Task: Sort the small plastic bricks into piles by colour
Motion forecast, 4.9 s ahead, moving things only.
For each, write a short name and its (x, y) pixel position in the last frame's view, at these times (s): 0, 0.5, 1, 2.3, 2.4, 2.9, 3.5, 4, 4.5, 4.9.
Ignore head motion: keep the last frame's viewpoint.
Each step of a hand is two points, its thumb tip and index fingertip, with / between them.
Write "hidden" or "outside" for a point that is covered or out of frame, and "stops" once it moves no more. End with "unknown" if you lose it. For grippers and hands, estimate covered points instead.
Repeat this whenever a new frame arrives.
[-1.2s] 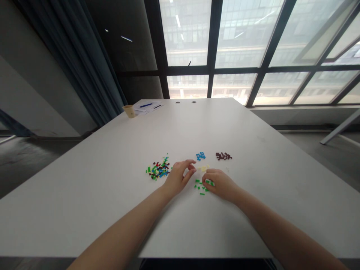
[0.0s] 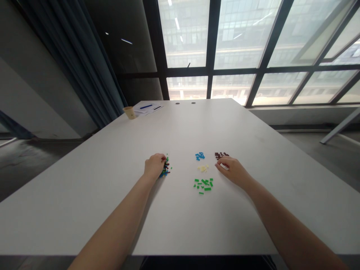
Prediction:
green brick: hidden hidden hidden (200, 175) (200, 175) (211, 179) stops
tiny green brick: (167, 154) (167, 154) (167, 154) (167, 154) (167, 154) (167, 154) (167, 154) (167, 156) (177, 157) (188, 162)
left hand: (164, 160)/(166, 161) (165, 160)/(167, 161) (166, 159)/(169, 161) (200, 177)/(199, 175) (201, 178)/(199, 176) (196, 171)/(194, 170) (168, 151)/(168, 150) (168, 158)/(169, 158) (176, 157)/(177, 156) (187, 163)/(185, 158)
right hand: (217, 165)/(217, 168) (216, 166)/(217, 170) (216, 166)/(218, 170) (204, 176)/(203, 176) (204, 176)/(203, 176) (216, 183)/(213, 185) (217, 171)/(221, 175) stops

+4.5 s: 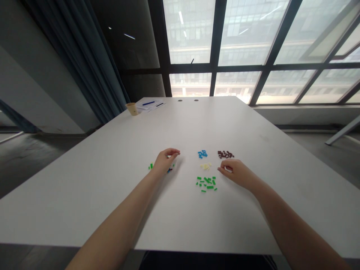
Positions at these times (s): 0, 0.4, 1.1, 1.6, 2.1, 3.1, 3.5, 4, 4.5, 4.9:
tiny green brick: (179, 154) (191, 160) (201, 172) (202, 174) (209, 175) stops
brown brick: hidden hidden hidden hidden hidden hidden hidden (169, 158) (184, 159) (197, 168)
left hand: (178, 154)/(180, 153) (189, 160)/(188, 155) (199, 171)/(199, 162) (201, 174)/(202, 165) (200, 172)/(201, 165) (171, 161)/(171, 162) (170, 160)/(171, 163) (168, 158)/(171, 160) (184, 160)/(184, 161) (196, 169)/(197, 162)
right hand: (219, 168)/(225, 174) (218, 170)/(224, 175) (209, 174)/(205, 172) (207, 175)/(205, 176) (213, 175)/(209, 177) (220, 165)/(221, 169) (220, 165)/(221, 170) (219, 166)/(220, 171) (219, 167)/(220, 172) (215, 169)/(216, 173)

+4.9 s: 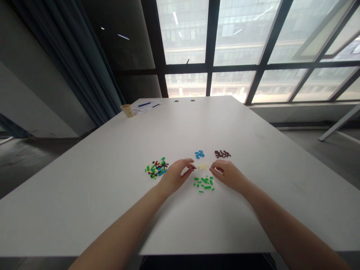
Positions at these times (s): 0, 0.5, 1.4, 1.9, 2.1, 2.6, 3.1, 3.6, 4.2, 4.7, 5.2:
brown brick: (194, 169) (199, 171) (229, 153) (229, 153) (227, 154) hidden hidden hidden hidden hidden hidden
green brick: hidden hidden hidden hidden hidden hidden (160, 158) (161, 155) (186, 161) (195, 169) (199, 171)
left hand: (193, 170)/(194, 163) (197, 174)/(199, 167) (184, 162)/(184, 153) (161, 155)/(163, 155) (164, 158)/(165, 158) (161, 158)/(164, 159) (158, 160)/(163, 160) (159, 159)/(163, 155) (185, 162)/(181, 150) (195, 171)/(190, 157) (200, 173)/(195, 162)
right hand: (212, 169)/(213, 174) (204, 175)/(201, 173) (230, 154)/(229, 154) (229, 152)/(235, 161) (228, 153)/(234, 161) (226, 154)/(234, 162) (226, 154)/(233, 162) (226, 155)/(232, 162) (219, 160)/(225, 168) (202, 176)/(198, 168) (202, 174)/(200, 172)

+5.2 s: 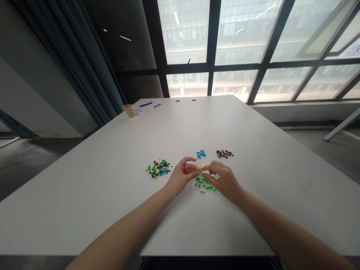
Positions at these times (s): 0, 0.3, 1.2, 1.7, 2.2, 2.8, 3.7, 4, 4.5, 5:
green brick: (201, 171) (201, 173) (202, 190) stops
blue brick: hidden hidden hidden hidden (169, 153) (194, 166) (209, 155) (205, 153) (208, 153) (205, 153)
left hand: (201, 173)/(196, 161) (201, 173)/(195, 162) (166, 152)/(167, 153) (164, 160)/(165, 161) (169, 155)/(173, 154) (192, 170)/(192, 163) (169, 162)/(171, 161) (166, 163)/(169, 164) (165, 164)/(169, 164) (165, 162)/(167, 162)
right hand: (203, 174)/(201, 172) (204, 174)/(201, 173) (217, 163)/(217, 167) (220, 161)/(222, 167) (219, 162)/(223, 168) (217, 164)/(218, 170) (212, 154)/(210, 156) (207, 152)/(207, 154) (213, 155)/(209, 154) (207, 152)/(207, 154)

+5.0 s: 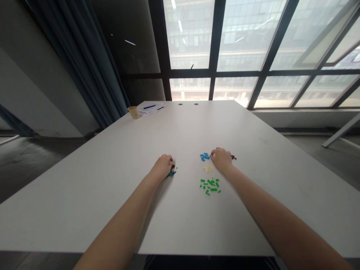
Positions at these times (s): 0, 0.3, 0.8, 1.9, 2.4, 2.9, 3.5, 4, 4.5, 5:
green brick: hidden hidden hidden (198, 165) (200, 167) (206, 177) (201, 182) stops
left hand: (171, 163)/(173, 163) (171, 162)/(173, 162) (173, 164)/(174, 166) (199, 168)/(197, 162) (200, 169)/(199, 164) (206, 177)/(204, 172) (199, 167)/(196, 164) (172, 164)/(176, 164) (175, 162)/(178, 163) (199, 171)/(201, 166)
right hand: (212, 154)/(212, 157) (212, 154)/(212, 157) (224, 162)/(224, 165) (223, 165)/(221, 167) (219, 166)/(216, 166) (209, 178)/(207, 178) (202, 182)/(202, 183) (223, 164)/(220, 165) (221, 166)/(218, 168) (218, 168)/(215, 169)

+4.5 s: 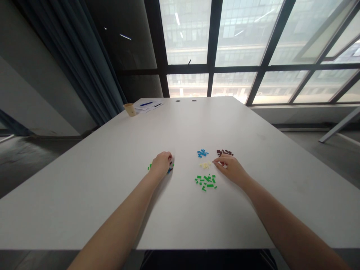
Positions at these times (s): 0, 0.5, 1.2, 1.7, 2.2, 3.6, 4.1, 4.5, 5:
pale yellow brick: hidden (194, 162) (201, 169) (205, 166) (211, 165) stops
pile of mixed-colour bricks: (169, 168) (169, 168) (169, 168) (169, 168) (162, 167) (172, 161) (171, 160) stops
left hand: (170, 159)/(173, 160) (194, 168)/(195, 163) (198, 174)/(201, 169) (198, 171)/(199, 164) (163, 173)/(157, 167) (179, 164)/(179, 155) (178, 160)/(180, 158) (173, 159)/(176, 160) (172, 157)/(175, 158)
right hand: (216, 163)/(213, 165) (213, 164)/(210, 166) (205, 175)/(204, 172) (208, 168)/(207, 168) (213, 164)/(213, 166) (216, 164)/(216, 167) stops

